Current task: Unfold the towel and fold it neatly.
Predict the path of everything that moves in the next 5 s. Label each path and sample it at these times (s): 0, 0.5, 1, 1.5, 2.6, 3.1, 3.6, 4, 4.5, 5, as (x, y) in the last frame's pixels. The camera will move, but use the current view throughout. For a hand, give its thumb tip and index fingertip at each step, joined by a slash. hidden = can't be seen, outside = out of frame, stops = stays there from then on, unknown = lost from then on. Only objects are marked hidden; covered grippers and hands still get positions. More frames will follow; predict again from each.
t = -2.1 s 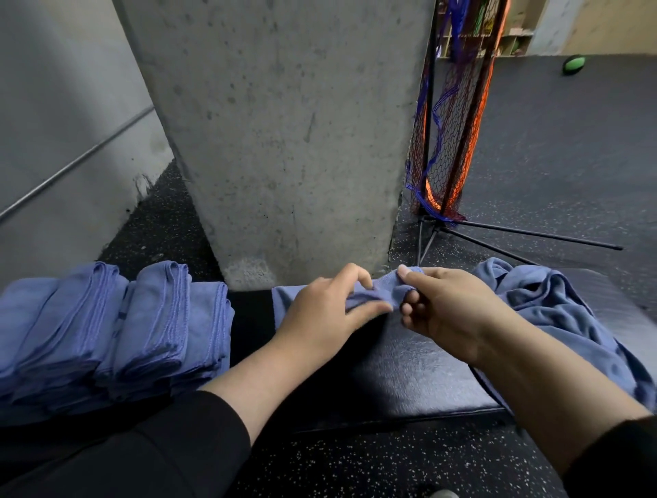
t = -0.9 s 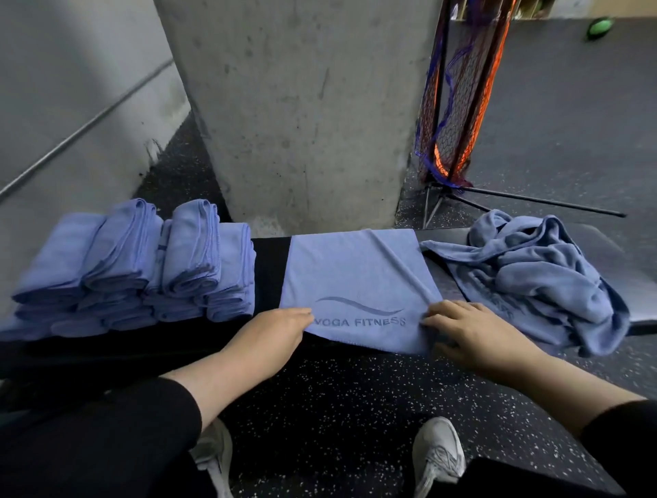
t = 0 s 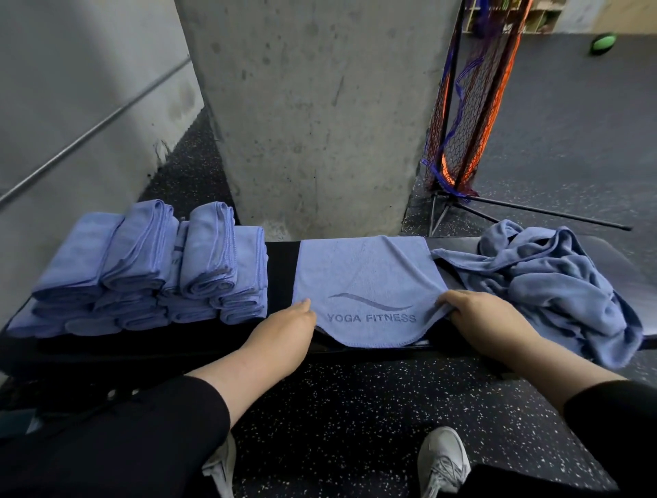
blue Yoga Fitness towel: (370, 289) (366, 285) (368, 275) (369, 277) (367, 296) (367, 309) (378, 306) (371, 302) (369, 318) (373, 308)
left hand: (291, 327)/(306, 318) (284, 325)/(294, 331) (303, 304)/(326, 281) (299, 317)/(302, 320) (312, 256)/(306, 270) (307, 292)/(309, 302) (306, 272)/(298, 288) (321, 246)/(322, 258) (308, 287)/(312, 293) (296, 229)/(302, 246)
right hand: (454, 313)/(441, 308) (435, 324)/(423, 320) (440, 291)/(433, 286) (448, 309)/(450, 311) (415, 245)/(419, 256) (417, 285)/(423, 295) (437, 263)/(436, 276) (415, 247)/(415, 257) (420, 274)/(420, 288) (438, 232)/(437, 240)

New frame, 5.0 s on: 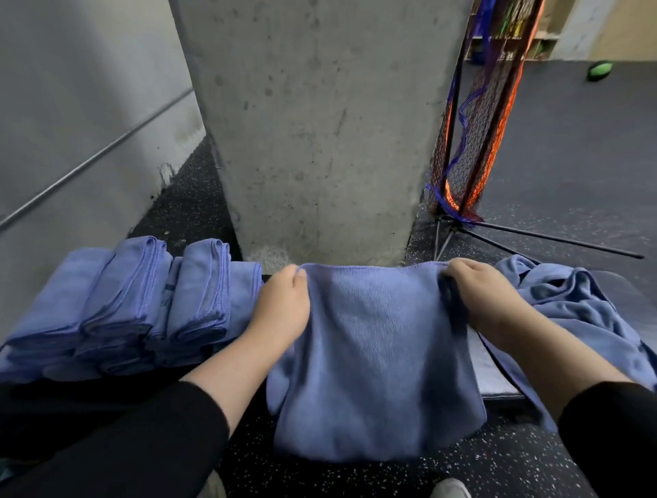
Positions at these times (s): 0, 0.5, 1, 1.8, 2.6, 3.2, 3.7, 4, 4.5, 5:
blue Yoga Fitness towel: (376, 357) (369, 359) (370, 368) (371, 362) (369, 365) (377, 355) (377, 348) (407, 342) (435, 379) (389, 315)
left hand: (294, 269)/(300, 285) (315, 291)/(314, 307) (307, 321)/(302, 344) (298, 293)/(299, 306) (323, 300)/(315, 298) (332, 280)/(315, 279) (251, 228)/(243, 239) (163, 119)/(171, 164) (216, 191)/(210, 228) (287, 186)/(285, 184)
right hand: (446, 273)/(444, 283) (412, 289)/(411, 299) (428, 322)/(437, 341) (443, 295)/(439, 302) (417, 305)/(414, 297) (455, 286)/(462, 286) (535, 248)/(549, 254) outside outside (470, 193)/(485, 189)

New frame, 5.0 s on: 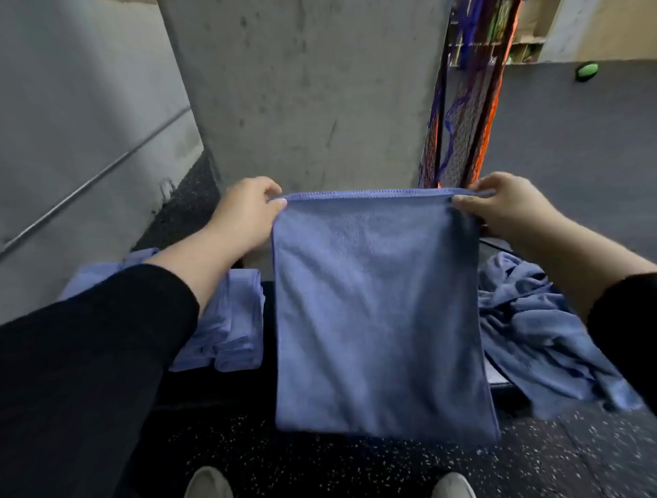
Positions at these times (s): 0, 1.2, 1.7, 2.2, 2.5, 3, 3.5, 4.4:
blue Yoga Fitness towel: (380, 313) (365, 321) (363, 330) (364, 318) (373, 362) (376, 345) (376, 332) (374, 329)
left hand: (281, 198)/(280, 196) (362, 358)/(365, 321) (346, 396)/(341, 353) (297, 357)/(300, 362) (304, 395)/(282, 397) (295, 319)/(300, 322) (314, 291)/(322, 274) (346, 312)/(346, 290)
right hand: (447, 198)/(462, 194) (378, 351)/(380, 345) (427, 366)/(427, 365) (448, 353)/(442, 349) (456, 354)/(471, 364) (441, 312)/(442, 319) (423, 290)/(435, 285) (380, 343)/(390, 344)

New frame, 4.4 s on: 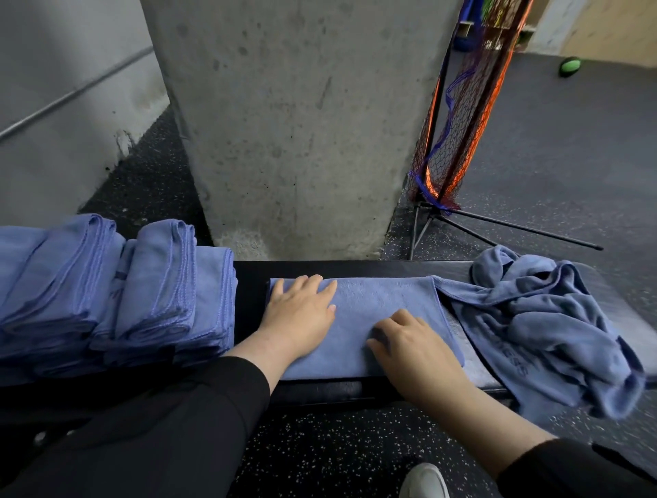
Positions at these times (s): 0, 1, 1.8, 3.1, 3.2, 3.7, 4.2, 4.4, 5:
blue Yoga Fitness towel: (361, 322) (348, 315) (353, 316) (352, 337) (354, 337) (357, 338) (355, 347) (354, 338) (360, 327)
left hand: (331, 301)/(331, 275) (313, 344)/(315, 334) (296, 356)/(294, 362) (342, 338)/(343, 304) (340, 339)/(340, 303) (336, 384)/(334, 331) (324, 349)/(305, 354) (323, 325)/(313, 321) (337, 351)/(330, 302)
right hand: (369, 339)/(379, 340) (334, 363)/(337, 351) (392, 365)/(397, 379) (355, 347)/(355, 307) (362, 349)/(363, 307) (381, 399)/(377, 355) (386, 366)/(389, 343) (384, 338)/(390, 316) (385, 349)/(379, 316)

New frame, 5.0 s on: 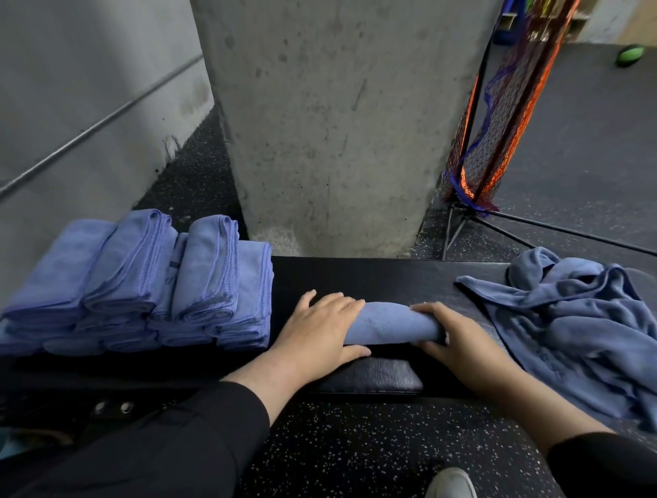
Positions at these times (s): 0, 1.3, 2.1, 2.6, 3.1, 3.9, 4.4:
blue Yoga Fitness towel: (390, 323) (323, 281) (292, 288) stops
blue microfiber towel: (585, 313) (585, 313) (585, 313) (585, 313) (562, 302) (581, 312) (539, 256)
left hand: (367, 345)/(361, 297) (304, 308)/(309, 330) (296, 332)/(295, 338) (428, 291)/(428, 298) (492, 305)/(485, 311) (487, 298)/(482, 301) (486, 264)/(456, 218)
right hand: (415, 346)/(410, 313) (335, 265)/(328, 268) (320, 270)/(321, 275) (492, 288)/(492, 290) (567, 303)/(586, 277) (633, 244)/outside (619, 125)/(590, 141)

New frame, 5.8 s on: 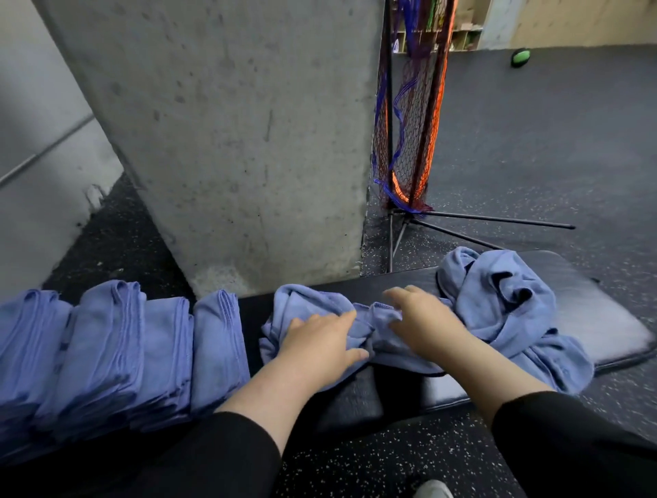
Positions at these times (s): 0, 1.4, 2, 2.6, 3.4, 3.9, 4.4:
blue microfiber towel: (344, 329) (309, 309) (341, 283) (337, 317) (346, 328) (347, 324) (343, 309)
left hand: (364, 346)/(350, 326) (282, 231)/(281, 259) (211, 239)/(230, 233) (230, 289)/(239, 283) (278, 322)/(282, 307) (282, 296)/(294, 293) (273, 259)/(262, 246)
right hand: (395, 317)/(386, 297) (339, 302)/(359, 301) (437, 236)/(421, 249) (430, 253)/(434, 274) (394, 331)/(420, 337) (386, 294)/(394, 287) (392, 281)/(405, 294)

